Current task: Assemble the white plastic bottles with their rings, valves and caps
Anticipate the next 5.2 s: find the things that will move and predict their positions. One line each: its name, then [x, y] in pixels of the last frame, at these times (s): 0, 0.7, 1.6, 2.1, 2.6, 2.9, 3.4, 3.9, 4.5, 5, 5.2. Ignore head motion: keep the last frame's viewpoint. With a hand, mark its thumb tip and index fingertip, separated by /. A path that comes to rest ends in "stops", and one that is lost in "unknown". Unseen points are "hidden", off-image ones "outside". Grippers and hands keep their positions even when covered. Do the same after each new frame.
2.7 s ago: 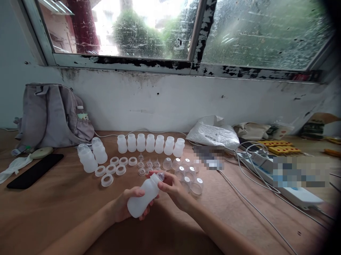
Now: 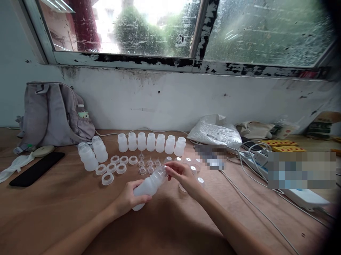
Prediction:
white plastic bottle: [145, 191] [144, 202] [145, 200] [142, 176] [144, 178] [144, 179] [111, 144] stops
white screw ring with clear teat: [157, 178] [161, 194] [160, 189] [140, 165] [143, 167] [144, 168] [110, 135] stops
clear dome cap: [161, 174] [165, 193] [164, 187] [140, 162] [143, 164] [144, 164] [109, 133] stops
white screw ring: [121, 169] [121, 169] [121, 169] [121, 169] [121, 169] [121, 169] [121, 169] [121, 169] [127, 171] [131, 173] [140, 177]
left hand: [152, 197]/[151, 192] [150, 211]/[153, 206] [151, 194]/[155, 200] [145, 183]/[144, 172] [143, 175]/[140, 159] [144, 164]/[144, 156] [112, 133]/[109, 130] [111, 136]/[108, 132] [128, 166]/[127, 165] [133, 175]/[135, 173] [138, 180]/[142, 179]
right hand: [166, 168]/[162, 167] [165, 180]/[169, 194] [165, 173]/[161, 183] [157, 180]/[154, 181] [154, 183]/[153, 182] [154, 185]/[153, 183] [153, 185]/[153, 185] [152, 186]/[153, 185] [161, 179]/[157, 179] [161, 178]/[159, 162] [162, 175]/[157, 168]

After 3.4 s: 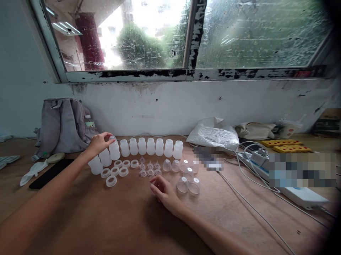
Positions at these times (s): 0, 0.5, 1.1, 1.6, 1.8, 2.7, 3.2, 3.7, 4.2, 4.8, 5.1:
white screw ring: [124, 172] [124, 172] [128, 174] [132, 175] [139, 178] [145, 186] [144, 188] [145, 186] [152, 185] [153, 188] [152, 188]
clear silicone teat: [158, 172] [158, 172] [158, 172] [158, 173] [157, 173] [147, 187] [146, 190] [147, 186] [153, 185] [154, 188] [153, 189]
left hand: [114, 139]/[113, 137] [114, 142]/[112, 139] [129, 169]/[129, 168] [134, 177]/[136, 175] [138, 181]/[142, 180] [141, 192]/[145, 195] [143, 195]/[146, 195] [144, 181]/[146, 185] [149, 184]/[152, 182] [151, 189]/[152, 186] [150, 188]/[152, 186]
right hand: [151, 185]/[151, 185] [150, 185]/[151, 185] [159, 179]/[155, 180] [159, 179]/[158, 164] [161, 176]/[156, 170] [152, 186]/[152, 176] [154, 187]/[151, 179] [153, 191]/[149, 179] [153, 183]/[154, 183] [156, 188]/[156, 185] [156, 188]/[156, 185]

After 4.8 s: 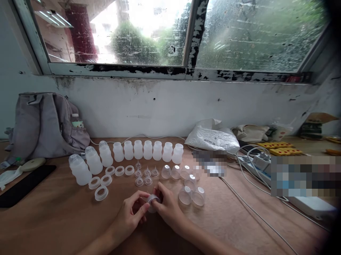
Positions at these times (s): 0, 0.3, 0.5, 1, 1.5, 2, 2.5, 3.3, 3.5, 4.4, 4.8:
white plastic bottle: [118, 152] [118, 152] [118, 152] [118, 152] [119, 151] [122, 158] [138, 197] [143, 199] [142, 198] [137, 205] [137, 206]
white screw ring: [152, 203] [151, 202] [152, 203] [155, 201] [158, 196] [159, 197] [159, 193] [157, 187] [156, 188] [153, 195] [153, 197]
clear silicone teat: [153, 201] [152, 201] [152, 201] [156, 199] [158, 194] [159, 194] [161, 190] [162, 184] [160, 186] [159, 192] [158, 193]
left hand: [149, 203]/[151, 199] [148, 202]/[151, 198] [149, 203]/[151, 197] [148, 199]/[150, 194] [119, 150]/[117, 144] [125, 160]/[126, 158] [139, 196]/[139, 183] [144, 207]/[148, 188] [145, 206]/[149, 186] [140, 202]/[145, 191] [140, 203]/[146, 192]
right hand: [156, 201]/[156, 198] [156, 201]/[156, 198] [156, 202]/[156, 199] [157, 200]/[153, 195] [161, 197]/[153, 183] [162, 197]/[155, 190] [160, 192]/[156, 190] [159, 190]/[160, 182] [157, 192]/[157, 184] [161, 185]/[166, 195] [160, 187]/[169, 195]

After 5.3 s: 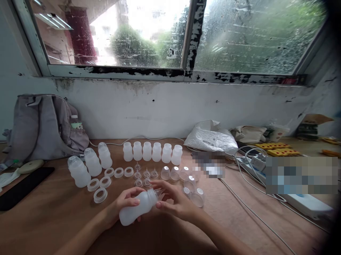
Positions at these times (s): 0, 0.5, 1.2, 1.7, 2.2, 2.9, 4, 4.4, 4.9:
white plastic bottle: [136, 208] [140, 208] [140, 204] [136, 199] [138, 202] [143, 212] [143, 227] [143, 212] [147, 202]
white screw ring: [152, 197] [155, 196] [153, 193] [149, 187] [152, 191] [158, 206] [159, 215] [158, 203] [159, 194]
clear silicone teat: [158, 193] [160, 194] [158, 190] [154, 182] [157, 188] [163, 205] [164, 212] [164, 201] [163, 192]
clear dome cap: [185, 193] [185, 193] [184, 196] [164, 175] [155, 189] [163, 205] [164, 212] [163, 201] [162, 192]
left hand: [140, 200]/[147, 194] [146, 211]/[151, 192] [147, 207]/[147, 190] [142, 199]/[143, 184] [145, 206]/[146, 189] [149, 221]/[152, 200] [135, 213]/[146, 219] [140, 201]/[144, 194] [150, 215]/[147, 187]
right hand: [157, 202]/[152, 184] [156, 200]/[152, 191] [185, 192]/[183, 187] [172, 173]/[167, 166] [163, 182]/[158, 180] [160, 188]/[161, 202] [161, 194]/[164, 210] [161, 183]/[159, 196] [165, 176]/[157, 189]

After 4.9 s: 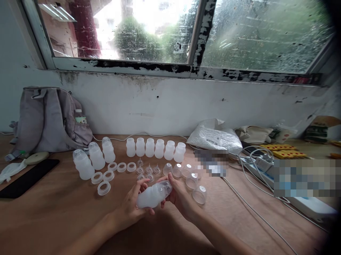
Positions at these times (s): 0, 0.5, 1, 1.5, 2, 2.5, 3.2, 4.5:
white plastic bottle: [151, 196] [144, 193] [142, 193] [120, 147] stops
white screw ring: [162, 190] [144, 183] [142, 179] [119, 138] [118, 141] stops
clear silicone teat: [167, 188] [144, 178] [142, 174] hidden hidden hidden hidden hidden
clear dome cap: [166, 188] [144, 180] [142, 175] [119, 136] stops
white screw ring: [121, 167] [121, 167] [121, 167] [121, 167] [121, 167] [122, 167] [144, 194] [155, 196]
clear silicone teat: [150, 177] [150, 177] [150, 177] [150, 177] [150, 177] [150, 177] [148, 204] [155, 194]
left hand: [153, 209]/[151, 182] [148, 208]/[147, 183] [145, 183]/[146, 165] [123, 136]/[120, 133] [121, 138]/[118, 132] [126, 171]/[125, 165] [146, 204]/[144, 194] [153, 197]/[153, 196]
right hand: [169, 173]/[160, 184] [167, 174]/[158, 184] [167, 175]/[161, 184] [166, 176]/[161, 185] [164, 177]/[159, 188] [156, 190]/[151, 181] [155, 199]/[151, 203] [156, 196]/[155, 191]

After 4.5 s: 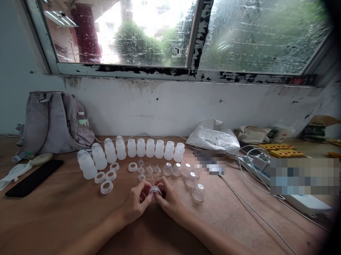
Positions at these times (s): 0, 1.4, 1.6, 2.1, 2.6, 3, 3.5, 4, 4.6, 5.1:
white plastic bottle: [132, 148] [132, 148] [133, 148] [134, 164] [143, 183] [142, 186] [140, 187] [141, 189] [143, 192] [145, 195]
white screw ring: [155, 193] [149, 188] [148, 185] [150, 184] [155, 181] [156, 181] [154, 182] [155, 184] [156, 188] [157, 191]
clear silicone teat: [155, 191] [153, 188] [153, 185] [155, 185] [159, 181] [161, 179] [160, 180] [161, 182] [162, 186] [162, 190]
left hand: [154, 194]/[153, 193] [140, 168]/[141, 165] [133, 150]/[132, 143] [135, 165]/[137, 164] [146, 190]/[143, 174] [143, 193]/[142, 178] [143, 193]/[143, 179] [143, 195]/[144, 180] [145, 199]/[147, 182] [144, 201]/[147, 187]
right hand: [156, 193]/[156, 189] [154, 187]/[158, 192] [155, 186]/[158, 190] [157, 184]/[158, 187] [161, 179]/[162, 183] [165, 179]/[165, 180] [163, 180]/[163, 182] [164, 179]/[169, 190] [162, 180]/[166, 191] [156, 191]/[156, 188]

